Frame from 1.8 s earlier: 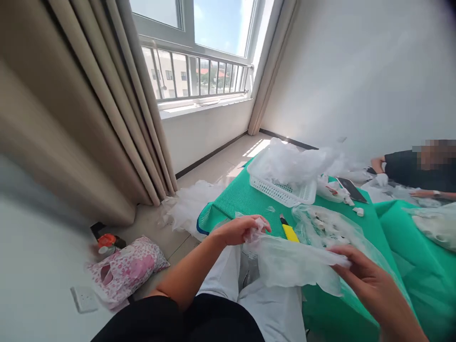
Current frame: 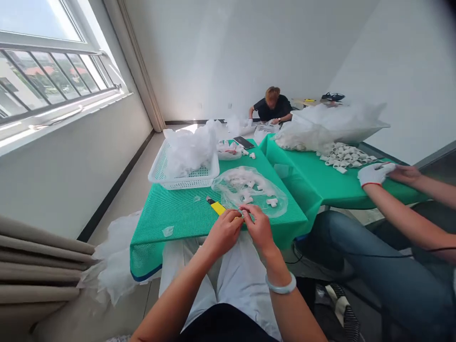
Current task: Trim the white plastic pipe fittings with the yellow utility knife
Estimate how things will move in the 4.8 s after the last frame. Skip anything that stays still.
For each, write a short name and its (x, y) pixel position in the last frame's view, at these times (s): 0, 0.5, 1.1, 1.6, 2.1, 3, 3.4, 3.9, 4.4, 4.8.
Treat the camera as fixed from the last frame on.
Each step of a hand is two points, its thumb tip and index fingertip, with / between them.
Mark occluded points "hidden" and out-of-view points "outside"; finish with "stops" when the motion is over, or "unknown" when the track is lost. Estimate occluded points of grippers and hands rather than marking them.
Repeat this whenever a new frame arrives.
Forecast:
white plastic pipe fitting: hidden (249, 199) (210, 210) (208, 214) (207, 213) (205, 216) (205, 214) (197, 212) (201, 214) (202, 214)
left hand: (241, 222)/(246, 224) (252, 211)/(255, 211) (209, 208)/(212, 203) (207, 210)/(210, 206) (207, 215)/(207, 208) (206, 217)/(211, 213) (204, 213)/(208, 210) (194, 208)/(201, 206) (199, 209)/(204, 208) (201, 209)/(203, 207)
right hand: (244, 211)/(237, 209) (268, 202)/(264, 199) (213, 219)/(212, 207) (212, 217)/(210, 210) (214, 217)/(210, 210) (211, 221)/(207, 219) (207, 215)/(201, 216) (216, 209)/(212, 205) (204, 217)/(197, 218) (204, 209)/(202, 211)

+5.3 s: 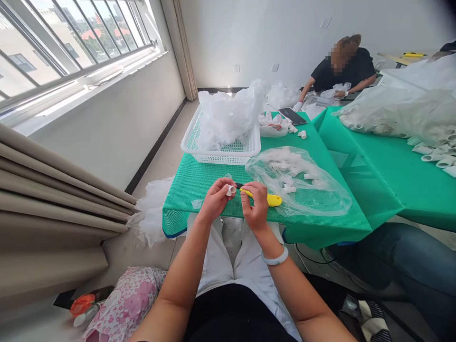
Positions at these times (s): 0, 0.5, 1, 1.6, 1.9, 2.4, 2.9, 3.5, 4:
left hand: (231, 185)/(232, 183) (240, 195)/(237, 189) (235, 193)/(239, 191) (239, 193)/(235, 189) (240, 195)/(236, 190) (240, 195)/(236, 189) (239, 195)/(236, 191) (236, 191)/(235, 184) (233, 189)/(232, 182)
right hand: (244, 193)/(241, 191) (249, 195)/(240, 192) (239, 197)/(229, 198) (251, 194)/(246, 192) (252, 195)/(245, 195) (251, 196)/(243, 196) (248, 199)/(236, 196) (247, 197)/(238, 193) (234, 194)/(231, 179)

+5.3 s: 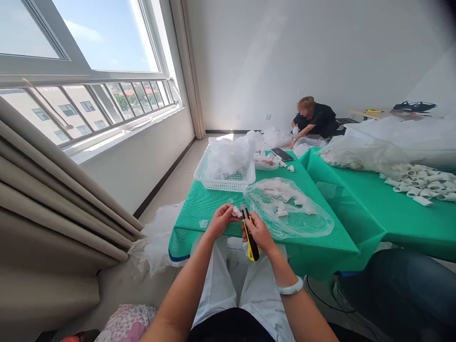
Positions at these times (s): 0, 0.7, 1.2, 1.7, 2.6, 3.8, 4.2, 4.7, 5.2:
left hand: (235, 207)/(235, 210) (239, 208)/(237, 208) (241, 210)/(241, 206) (241, 212)/(240, 209) (244, 214)/(245, 212) (239, 215)/(243, 212) (238, 213)/(241, 212) (240, 215)/(241, 213) (242, 215)/(242, 212)
right hand: (244, 219)/(242, 216) (244, 221)/(246, 226) (242, 219)/(246, 226) (240, 216)/(246, 227) (242, 220)/(246, 230) (240, 221)/(245, 228) (243, 221)/(248, 232) (241, 217)/(249, 227) (243, 216)/(246, 227)

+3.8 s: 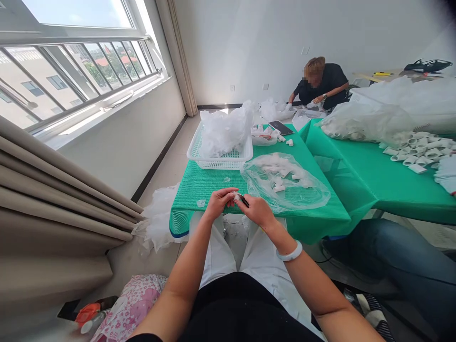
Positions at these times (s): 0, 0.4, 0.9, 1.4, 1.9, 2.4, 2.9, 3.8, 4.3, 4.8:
yellow and black utility knife: (249, 209) (249, 210) (251, 213) (249, 213) (252, 212) (253, 217) (254, 213) (256, 216) (252, 210) (252, 201)
white plastic pipe fitting: (236, 197) (237, 196) (235, 194) (235, 193) (239, 194) (238, 193) (240, 194) (236, 197) (230, 189) (227, 185)
left hand: (234, 194)/(239, 191) (233, 192)/(237, 191) (236, 194)/(236, 191) (237, 194)/(238, 191) (239, 190)/(241, 192) (238, 192)/(239, 189) (238, 191)/(243, 190) (236, 189)/(240, 196) (226, 182)/(234, 185) (227, 182)/(229, 181)
right hand: (236, 200)/(241, 206) (238, 200)/(244, 210) (237, 195)/(245, 205) (238, 195)/(242, 205) (244, 192)/(246, 199) (242, 194)/(244, 200) (241, 195)/(248, 204) (238, 197)/(245, 206) (238, 183)/(241, 193) (234, 177)/(229, 175)

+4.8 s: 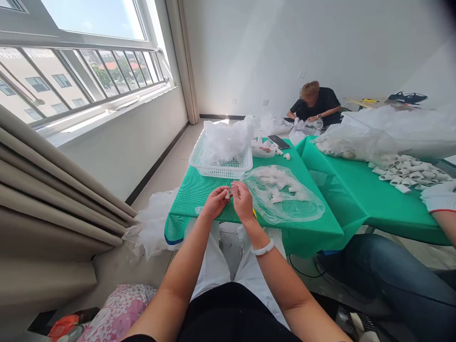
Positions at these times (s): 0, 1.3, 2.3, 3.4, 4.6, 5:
translucent plastic bag: hidden (219, 148) (243, 215) (237, 213) (237, 209) (238, 217)
left hand: (228, 191)/(230, 190) (215, 152)/(213, 149) (236, 221)/(228, 198) (219, 205)/(222, 201) (228, 202)/(223, 194) (220, 203)/(219, 199)
right hand: (235, 187)/(230, 185) (230, 196)/(226, 196) (254, 206)/(254, 206) (224, 215)/(223, 211) (240, 203)/(248, 180) (252, 207)/(258, 185)

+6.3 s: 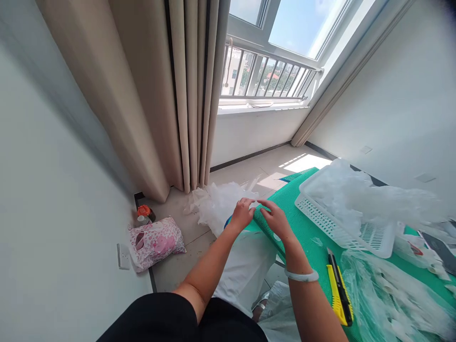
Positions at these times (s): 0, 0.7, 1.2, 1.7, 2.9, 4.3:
white plastic pipe fitting: hidden hidden hidden (415, 329) (370, 275) (344, 270)
left hand: (253, 208)/(257, 202) (365, 283)/(372, 284) (404, 299)/(413, 305) (392, 325)/(405, 326) (383, 284)/(375, 275) (353, 273)/(347, 271)
right hand: (262, 209)/(255, 202) (386, 303)/(369, 284) outside outside/(413, 324) (375, 295)/(358, 283) (348, 285)/(333, 267)

